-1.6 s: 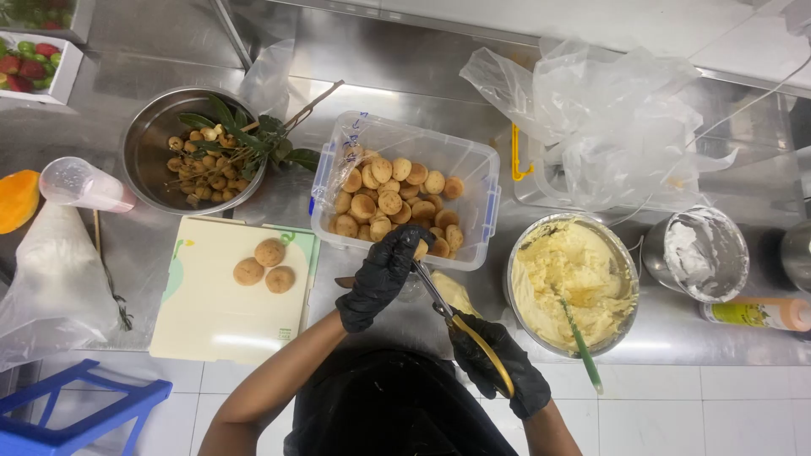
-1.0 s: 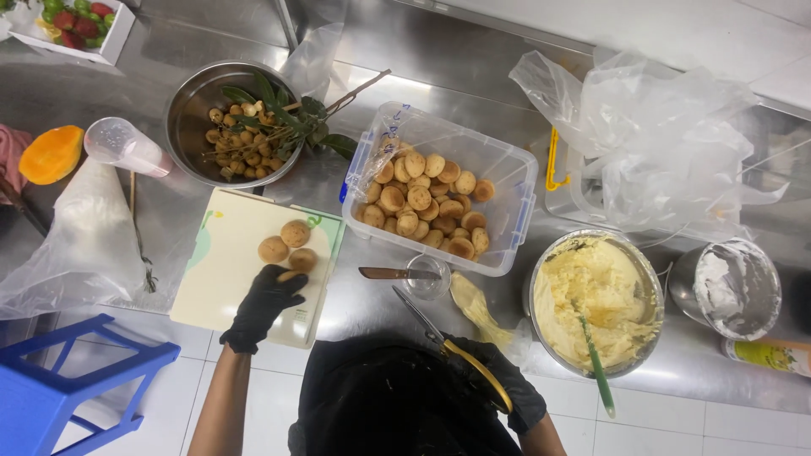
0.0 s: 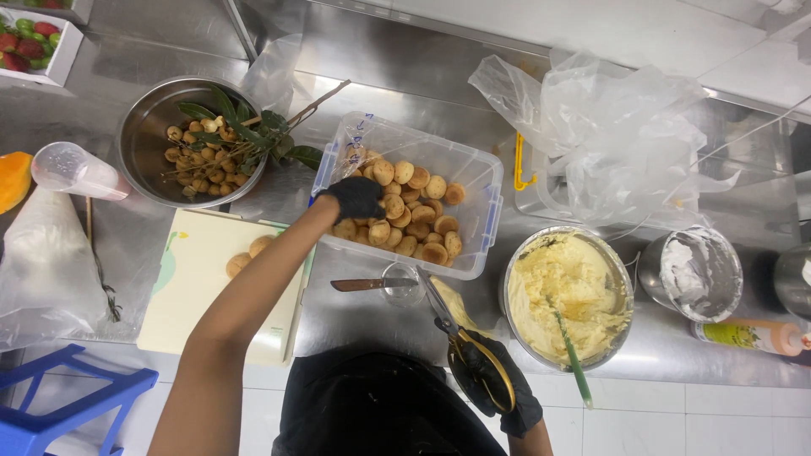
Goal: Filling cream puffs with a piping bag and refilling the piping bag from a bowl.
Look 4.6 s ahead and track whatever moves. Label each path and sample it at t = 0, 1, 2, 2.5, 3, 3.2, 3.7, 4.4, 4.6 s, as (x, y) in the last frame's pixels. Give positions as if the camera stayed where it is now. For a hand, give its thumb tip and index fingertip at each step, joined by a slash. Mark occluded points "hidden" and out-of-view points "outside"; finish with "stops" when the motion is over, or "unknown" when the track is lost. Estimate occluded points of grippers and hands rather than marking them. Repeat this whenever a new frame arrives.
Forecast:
gold-handled scissors: (457, 334) (433, 330) (421, 350) (458, 330) (485, 326) (502, 321) (493, 320) (449, 328) (431, 338)
round golden cream puff: hidden (391, 272) (289, 270) (246, 264) (205, 258) stops
round golden cream puff: hidden hidden hidden hidden hidden hidden (447, 211) (399, 264) (383, 281)
left hand: (380, 217)/(376, 206) (391, 258)/(410, 266) (276, 246)/(297, 244) (223, 229)/(198, 230) (410, 237)/(414, 205) (425, 219)/(435, 211) (440, 187)/(462, 194) (425, 255)/(432, 267) (401, 286)/(402, 273)
right hand: (475, 354)/(460, 343) (451, 359)/(447, 333) (426, 371)/(420, 348) (474, 349)/(459, 341) (495, 339)/(480, 334) (516, 329)/(496, 329) (514, 328)/(475, 325) (458, 352)/(446, 332) (441, 359)/(432, 338)

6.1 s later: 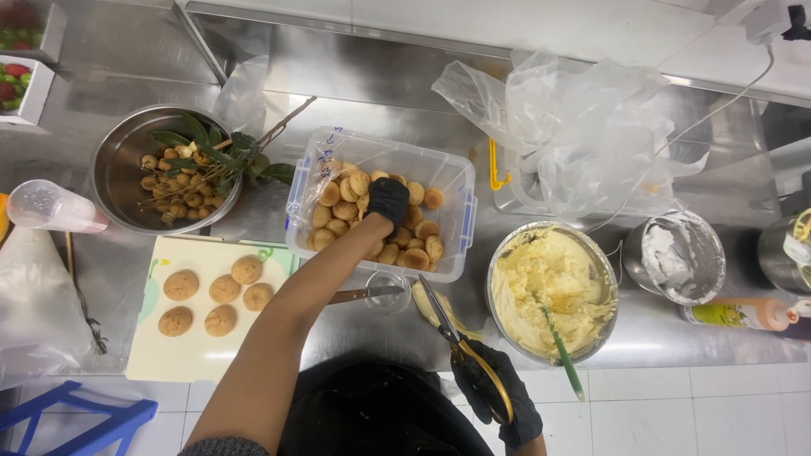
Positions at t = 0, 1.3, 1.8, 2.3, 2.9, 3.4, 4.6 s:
gold-handled scissors: (456, 341) (428, 333) (408, 355) (433, 353) (441, 346) (451, 323) (429, 331)
round golden cream puff: hidden (371, 278) (199, 267) stops
round golden cream puff: hidden hidden hidden hidden hidden (405, 215) (372, 271)
left hand: (394, 196)/(393, 197) (380, 275)/(394, 267) (216, 264)/(199, 252) (227, 236)/(221, 240) (355, 226)/(359, 209) (390, 205)/(407, 201) (358, 269)/(377, 253)
right hand: (478, 356)/(466, 346) (440, 355)/(428, 338) (416, 371)/(410, 355) (444, 369)/(432, 360) (452, 362)/(441, 353) (468, 336)/(442, 334) (450, 359)/(443, 334)

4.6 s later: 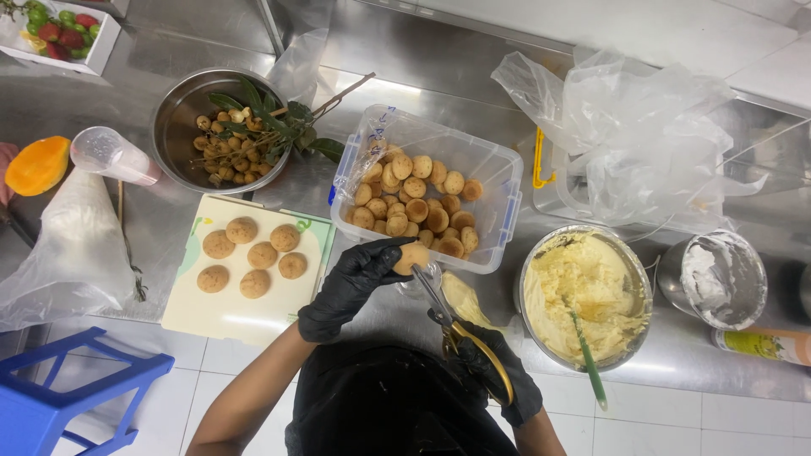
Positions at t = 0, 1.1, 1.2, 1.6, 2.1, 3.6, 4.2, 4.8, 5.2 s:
gold-handled scissors: (452, 327) (432, 356) (439, 362) (472, 354) (496, 317) (446, 340) (456, 343) (463, 325) (458, 326)
round golden cream puff: (411, 258) (231, 256) stops
round golden cream puff: hidden hidden hidden hidden (459, 212) hidden (249, 320) (238, 302) (232, 292)
left hand: (396, 255)/(414, 242) (300, 224)/(307, 210) (389, 220)/(391, 208) (460, 222)/(473, 222) (445, 193)/(471, 204) (265, 264)/(238, 255) (417, 195)/(417, 167) (279, 291)/(236, 267) (249, 298)/(217, 289)
right hand: (472, 357)/(466, 331) (450, 368)/(445, 357) (464, 379)/(455, 362) (498, 371)/(468, 371) (517, 331)/(475, 304) (458, 355)/(458, 341) (465, 359)/(450, 353) (485, 337)/(479, 344) (488, 347)/(475, 329)

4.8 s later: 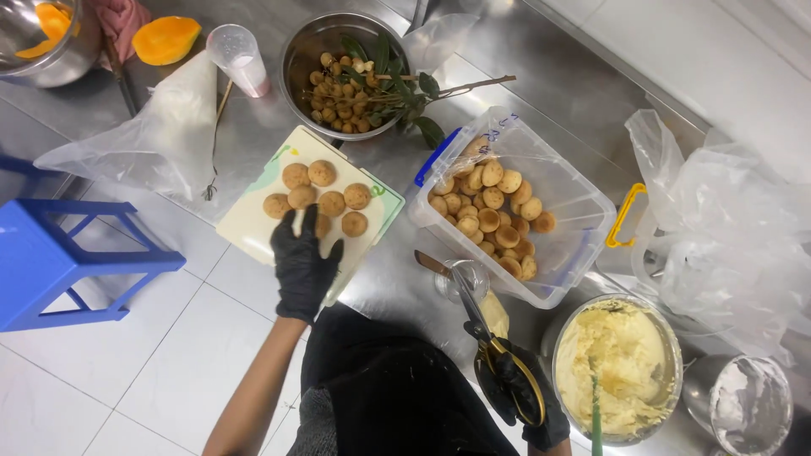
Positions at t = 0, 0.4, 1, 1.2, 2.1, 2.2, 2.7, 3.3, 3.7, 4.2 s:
gold-handled scissors: (488, 341) (483, 340) (474, 346) (480, 346) (541, 342) (539, 335) (495, 335) (447, 344) (455, 347) (494, 360)
round golden cream puff: (292, 239) (288, 227) (311, 248) (316, 240) (325, 242) stops
round golden cream puff: hidden hidden hidden hidden (534, 211) (530, 237) (478, 254) (351, 218) (335, 206) (334, 211)
left hand: (337, 242)/(311, 205) (300, 238)/(276, 218) (323, 249)/(310, 240) (324, 241)/(312, 230) (534, 222)/(553, 201) (527, 246)/(557, 221) (475, 273)/(510, 239) (352, 232)/(358, 204) (335, 203)/(351, 183) (536, 228)/(554, 223)
right hand: (507, 360)/(495, 365) (507, 371)/(497, 349) (491, 373)/(485, 351) (495, 370)/(492, 352) (562, 360)/(522, 339) (568, 356)/(519, 321) (510, 369)/(509, 344) (465, 373)/(460, 347) (468, 364)/(464, 354) (513, 389)/(504, 367)

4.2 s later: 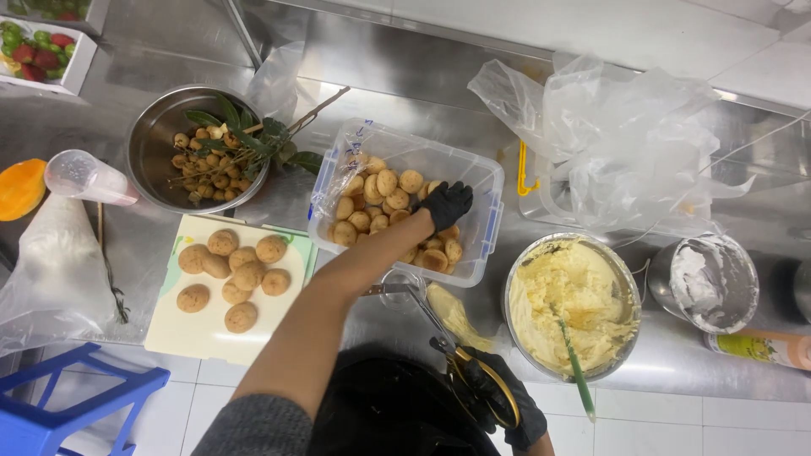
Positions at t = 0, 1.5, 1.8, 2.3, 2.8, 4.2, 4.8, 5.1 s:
gold-handled scissors: (454, 351) (435, 340) (412, 354) (424, 351) (441, 354) (457, 324) (437, 327) (419, 352)
round golden cream puff: hidden (382, 290) (265, 271) (201, 289) stops
round golden cream puff: hidden hidden hidden hidden hidden (421, 234) (393, 267) (274, 258)
left hand: (456, 208)/(470, 197) (385, 309)/(401, 270) (275, 279)/(275, 249) (193, 279)/(182, 260) (437, 210)/(446, 192) (412, 235)/(433, 225) (388, 278)/(396, 250) (271, 261)/(279, 244)
right hand: (477, 372)/(467, 353) (453, 349)/(449, 340) (436, 366)/(425, 353) (444, 359)/(431, 352) (464, 363)/(450, 355) (480, 331)/(443, 334) (451, 382)/(444, 362) (438, 362)/(431, 350)

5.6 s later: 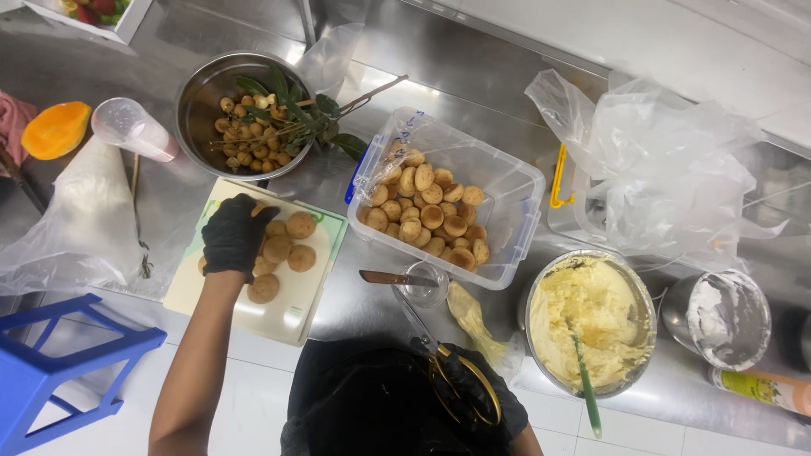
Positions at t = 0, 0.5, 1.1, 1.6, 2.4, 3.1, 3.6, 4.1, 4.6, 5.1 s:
gold-handled scissors: (435, 350) (448, 353) (504, 330) (466, 330) (428, 343) (410, 348) (433, 349) (465, 343) (496, 314) (473, 323)
round golden cream puff: (283, 235) (254, 237) stops
round golden cream puff: hidden hidden (486, 200) (427, 244) (399, 278) (234, 275) stops
left hand: (277, 210)/(255, 210) (445, 182)/(439, 177) (467, 208)/(486, 177) (425, 217)/(438, 217) (418, 289)/(436, 275) (241, 272)/(223, 268) (245, 237)/(234, 245) (432, 169)/(439, 164) (474, 244)/(497, 204) (449, 275)/(477, 244)
right hand: (452, 368)/(443, 351) (465, 370)/(453, 357) (525, 342)/(483, 320) (496, 349)/(470, 333) (449, 368)/(440, 348) (426, 363)/(419, 350) (448, 364)/(440, 354) (486, 364)/(473, 344) (527, 327)/(474, 305) (482, 330)/(468, 328)

